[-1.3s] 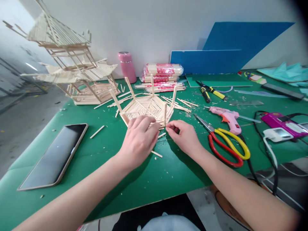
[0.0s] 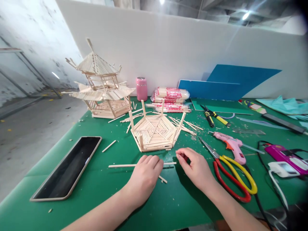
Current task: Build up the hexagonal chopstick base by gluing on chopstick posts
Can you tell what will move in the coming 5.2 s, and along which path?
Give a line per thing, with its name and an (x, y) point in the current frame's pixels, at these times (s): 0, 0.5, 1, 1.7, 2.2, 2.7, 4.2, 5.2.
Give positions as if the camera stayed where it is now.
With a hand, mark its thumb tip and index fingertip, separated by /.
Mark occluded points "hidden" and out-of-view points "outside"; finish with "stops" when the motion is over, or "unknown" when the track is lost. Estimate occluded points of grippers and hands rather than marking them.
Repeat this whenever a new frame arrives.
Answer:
long wooden chopstick: (137, 166) (129, 167) (126, 167) (128, 168) (128, 168) (130, 168) (134, 168) (144, 170)
scissors with red and yellow handles: (224, 166) (224, 166) (224, 166) (224, 166) (224, 166) (224, 166) (215, 164) (215, 168)
left hand: (160, 167)/(162, 169) (156, 165)/(157, 170) (153, 168)/(154, 172) (154, 167)/(155, 170) (154, 167)/(154, 170) (153, 168)/(156, 169) (154, 166)/(159, 161) (158, 160)/(160, 164)
right hand: (180, 155)/(176, 156) (166, 156)/(163, 159) (149, 149)/(144, 145) (146, 149)/(143, 149) (146, 148)/(143, 148) (182, 159)/(179, 161) (227, 168)/(225, 164) (234, 151)/(237, 152)

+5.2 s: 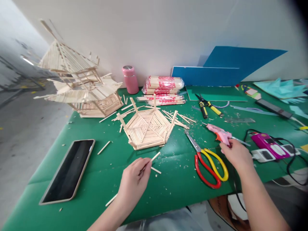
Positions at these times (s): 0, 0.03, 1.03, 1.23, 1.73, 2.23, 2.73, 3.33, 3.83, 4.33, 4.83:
long wooden chopstick: (137, 176) (137, 177) (141, 189) (146, 191) (176, 202) (223, 169) (214, 141) (202, 159) (191, 167) (189, 167) (192, 162)
scissors with red and yellow handles: (204, 157) (204, 157) (202, 156) (202, 156) (212, 169) stops
left hand: (150, 164)/(153, 166) (150, 164)/(153, 167) (138, 196)/(145, 185) (158, 163)/(161, 170) (170, 161)/(170, 162) (171, 170)/(170, 169) (161, 157)/(162, 151) (160, 151)/(162, 142) (160, 150)/(162, 144) (158, 150)/(162, 145) (156, 150)/(162, 144)
right hand: (221, 143)/(225, 143) (222, 143)/(225, 144) (210, 161)/(209, 156) (211, 161)/(209, 157) (178, 188)/(170, 179) (198, 168)/(194, 163) (197, 152)/(192, 149) (188, 164)/(184, 159) (180, 165)/(175, 162) (178, 164)/(173, 161) (177, 163)/(173, 160)

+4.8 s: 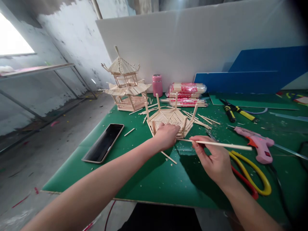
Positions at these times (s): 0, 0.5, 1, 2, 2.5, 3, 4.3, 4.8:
long wooden chopstick: (213, 144) (215, 148) (212, 148) (208, 134) (207, 132) (210, 135) (210, 138) (208, 134)
left hand: (173, 137)/(180, 133) (175, 136)/(178, 132) (177, 135)/(178, 134) (180, 136)/(179, 135) (179, 136)/(178, 134) (180, 136)/(179, 135) stops
right hand: (195, 145)/(190, 140) (197, 145)/(193, 140) (197, 145)/(192, 140) (192, 139)/(187, 133) (192, 137)/(187, 132) (193, 138)/(188, 133) (194, 140)/(189, 135) (193, 138)/(188, 133)

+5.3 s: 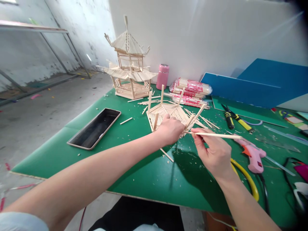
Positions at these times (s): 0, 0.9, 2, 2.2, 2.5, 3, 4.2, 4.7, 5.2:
long wooden chopstick: (214, 135) (208, 134) (214, 139) (216, 140) (218, 139) (219, 140) (221, 141) (218, 148) (197, 143)
right hand: (195, 137)/(191, 131) (193, 142)/(190, 136) (188, 135)/(186, 133) (188, 135)/(186, 132) (189, 136)/(187, 132) stops

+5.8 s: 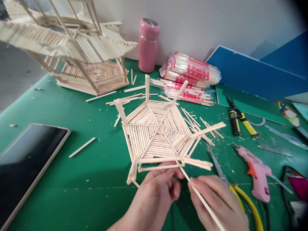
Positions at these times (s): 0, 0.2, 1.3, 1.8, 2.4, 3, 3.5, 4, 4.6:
long wooden chopstick: (202, 200) (202, 200) (205, 202) (206, 202) (207, 203) (203, 198) (206, 201) (217, 214) (220, 214)
left hand: (175, 169)/(179, 174) (176, 170)/(182, 173) (179, 177)/(183, 174) (178, 176)/(182, 178) (179, 180)/(185, 177) (181, 182)/(184, 175) (179, 182)/(182, 184) (180, 181)/(183, 183) (177, 177)/(184, 184)

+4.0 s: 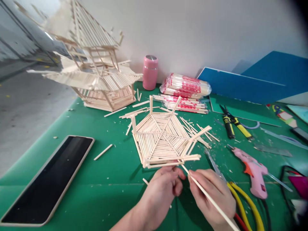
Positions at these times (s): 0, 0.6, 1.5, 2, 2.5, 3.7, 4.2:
long wooden chopstick: (209, 197) (211, 197) (211, 195) (209, 194) (210, 194) (207, 193) (204, 192)
left hand: (180, 174)/(183, 176) (179, 172)/(184, 176) (180, 175)/(184, 174) (179, 174)/(184, 174) (179, 173)/(183, 175) (185, 168)/(186, 174) (186, 167)/(186, 174)

